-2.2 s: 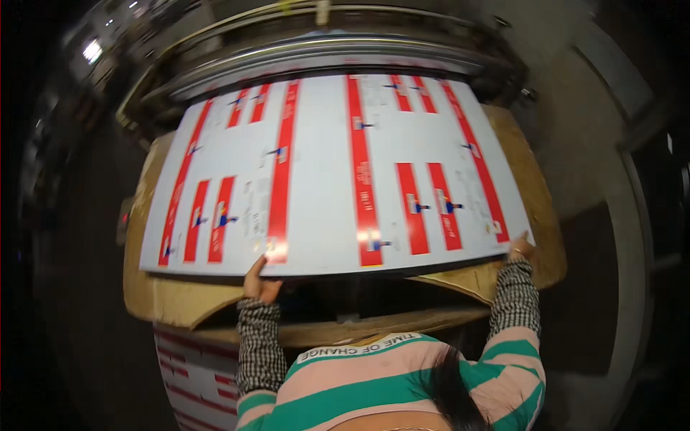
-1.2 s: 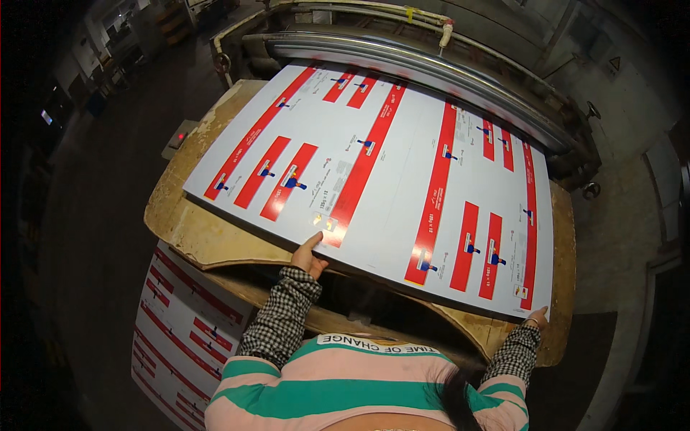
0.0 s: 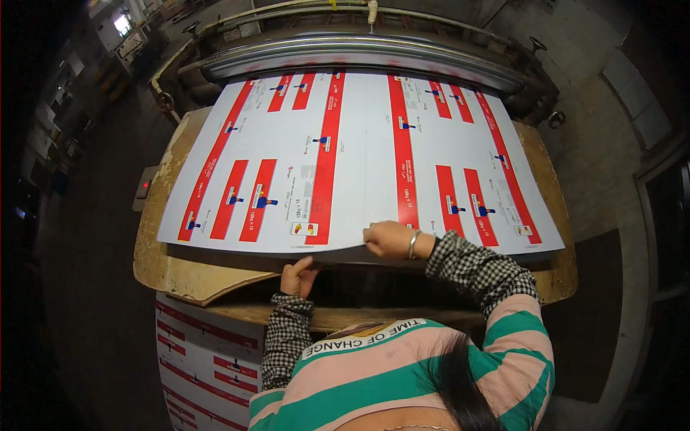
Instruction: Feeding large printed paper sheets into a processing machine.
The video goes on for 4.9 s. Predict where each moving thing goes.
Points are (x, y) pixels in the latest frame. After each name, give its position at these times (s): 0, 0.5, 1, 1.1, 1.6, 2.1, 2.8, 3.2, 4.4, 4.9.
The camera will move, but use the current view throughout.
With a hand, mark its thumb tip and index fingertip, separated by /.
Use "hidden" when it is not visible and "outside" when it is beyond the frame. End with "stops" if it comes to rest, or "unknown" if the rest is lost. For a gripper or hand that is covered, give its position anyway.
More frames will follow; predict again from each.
red and white printed sheet: (364, 151) (348, 149) (356, 81) (356, 81) (356, 81) hidden hidden hidden hidden hidden
red and white printed sheet: hidden hidden (360, 154) (360, 148) (360, 146) (356, 101) (356, 101) hidden hidden hidden
red and white printed sheet: hidden hidden hidden hidden hidden (358, 188) (368, 147) (361, 116) hidden hidden
red and white printed sheet: hidden hidden hidden hidden hidden hidden hidden hidden (357, 187) (357, 146)
right hand: (370, 248)/(375, 245) (365, 242)/(369, 237) (363, 266)/(350, 234) (364, 256)/(359, 243) (365, 258)/(361, 253) (353, 267)/(340, 232) (366, 254)/(369, 250) (347, 239)/(345, 219) (351, 255)/(345, 235) (363, 246)/(363, 243)

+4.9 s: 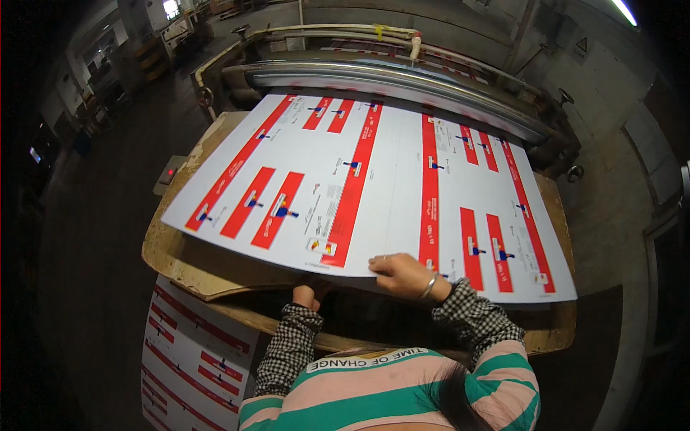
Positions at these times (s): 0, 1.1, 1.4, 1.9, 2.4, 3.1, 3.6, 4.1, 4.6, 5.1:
red and white printed sheet: (390, 178) (391, 40) hidden hidden hidden hidden hidden hidden hidden hidden
red and white printed sheet: hidden (390, 158) (394, 165) (399, 125) (399, 125) hidden hidden hidden hidden hidden
red and white printed sheet: hidden hidden hidden (381, 210) (379, 192) (390, 130) (390, 130) hidden hidden hidden
red and white printed sheet: hidden hidden hidden hidden hidden (375, 217) (366, 212) (379, 149) (379, 149) hidden
red and white printed sheet: hidden hidden hidden hidden hidden hidden hidden (370, 232) (371, 207) (380, 156)
left hand: (314, 270)/(318, 264) (323, 292)/(323, 283) (314, 287)/(319, 282) (296, 320)/(299, 303) (289, 301)/(296, 297) (297, 314)/(303, 302) (289, 294)/(298, 288) (299, 304)/(302, 296) (292, 300)/(301, 293) (296, 299)/(301, 292)
right hand: (380, 276)/(380, 273) (387, 280)/(375, 267) (378, 291)/(370, 279) (345, 329)/(338, 293) (346, 321)/(341, 307) (354, 316)/(346, 299) (352, 318)/(345, 302) (350, 325)/(337, 290) (353, 316)/(348, 306) (336, 309)/(336, 279)

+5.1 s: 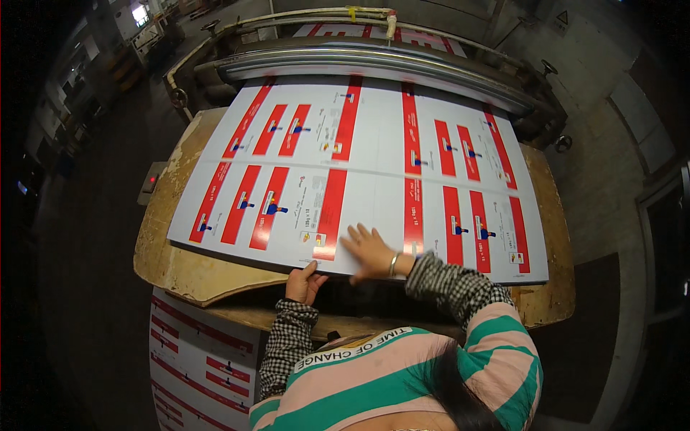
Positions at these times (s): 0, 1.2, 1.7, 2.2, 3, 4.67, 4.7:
red and white printed sheet: hidden (378, 183) (377, 151) (378, 119) hidden hidden hidden
red and white printed sheet: hidden hidden hidden (371, 204) (378, 151) hidden hidden
right hand: (352, 267)/(349, 238) (366, 281)/(348, 245) (376, 264)/(367, 256) (365, 279)/(350, 244) (370, 248)/(369, 244) (374, 246)/(365, 235) (375, 239)/(368, 231)

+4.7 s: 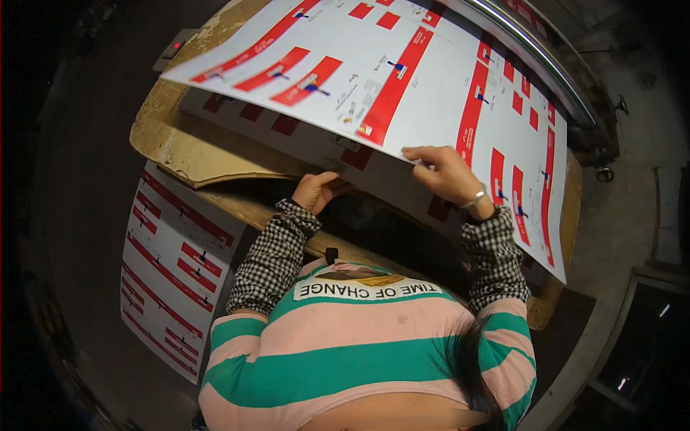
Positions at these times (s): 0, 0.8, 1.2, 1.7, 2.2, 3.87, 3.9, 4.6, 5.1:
red and white printed sheet: (433, 92) (448, 60) hidden hidden hidden hidden hidden hidden hidden
red and white printed sheet: hidden (419, 121) (428, 91) (444, 60) (449, 23) hidden hidden hidden hidden
red and white printed sheet: hidden hidden hidden (389, 171) (427, 93) hidden hidden hidden hidden
red and white printed sheet: hidden hidden hidden hidden hidden (392, 152) (392, 152) (440, 73) (451, 47)
right hand: (417, 170)/(411, 158) (381, 203)/(378, 153) (416, 169)/(405, 156) (406, 140)/(408, 131) (413, 176)/(406, 165) (395, 160)/(398, 140) (392, 160)/(395, 136) (394, 195)/(387, 178) (371, 194)/(371, 150)

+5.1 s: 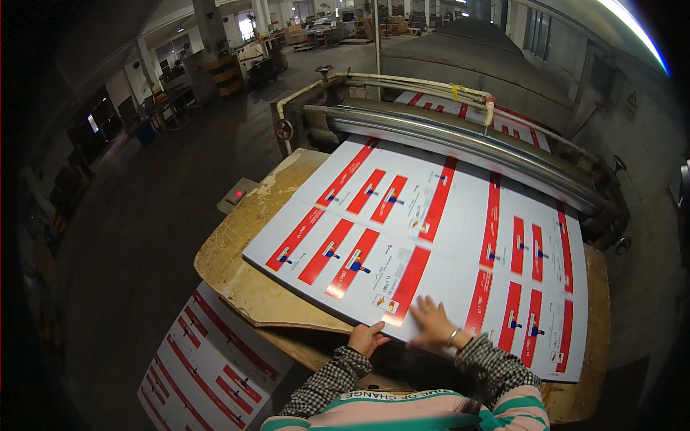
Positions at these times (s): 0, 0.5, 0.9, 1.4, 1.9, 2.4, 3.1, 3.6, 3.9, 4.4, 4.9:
red and white printed sheet: (444, 280) (461, 239) (468, 223) (477, 183) (477, 183) hidden hidden hidden hidden hidden hidden
red and white printed sheet: hidden hidden (418, 327) (462, 247) (462, 243) (471, 198) hidden hidden hidden hidden hidden
red and white printed sheet: hidden hidden hidden hidden hidden (456, 261) (466, 224) (474, 186) (474, 186) hidden hidden
red and white printed sheet: hidden hidden hidden hidden hidden hidden (422, 327) (458, 244) (461, 237) (467, 212) hidden
red and white printed sheet: hidden hidden hidden hidden hidden hidden hidden hidden hidden (445, 287) (454, 237)
right hand: (412, 342)/(411, 306) (434, 327)/(429, 320) (433, 309)/(432, 303) (433, 331)/(425, 319) (433, 335)/(426, 326) (425, 347)/(418, 319) (436, 306)/(436, 302) (438, 326)/(433, 317) (436, 333)/(429, 325) (420, 343)/(416, 306) (439, 326)/(432, 318)

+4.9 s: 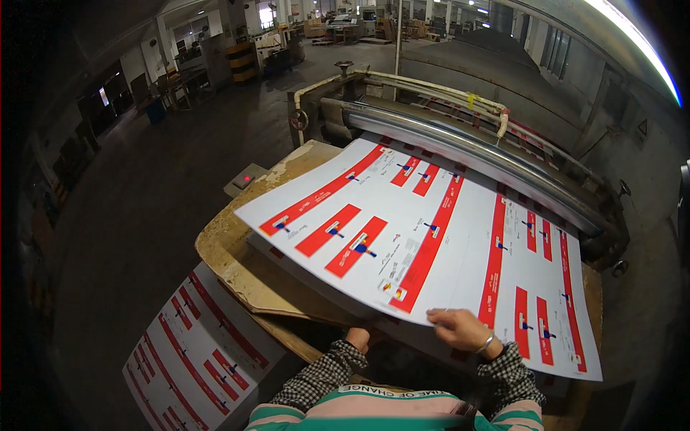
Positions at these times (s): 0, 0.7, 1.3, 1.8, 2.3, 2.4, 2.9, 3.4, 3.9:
red and white printed sheet: (461, 242) (479, 211) (479, 211) hidden hidden hidden hidden hidden hidden
red and white printed sheet: hidden (455, 272) (463, 253) (463, 225) hidden hidden hidden hidden hidden
red and white printed sheet: hidden hidden hidden (444, 278) (445, 266) (446, 267) (458, 223) hidden hidden
red and white printed sheet: hidden hidden hidden hidden hidden hidden (445, 276) (454, 253) (459, 220)
right hand: (438, 329)/(432, 321) (415, 350)/(412, 312) (423, 341)/(421, 334) (413, 347)/(412, 308) (427, 336)/(421, 324) (425, 339)/(419, 328) (414, 346)/(411, 308) (422, 338)/(417, 331) (412, 352)/(408, 307)

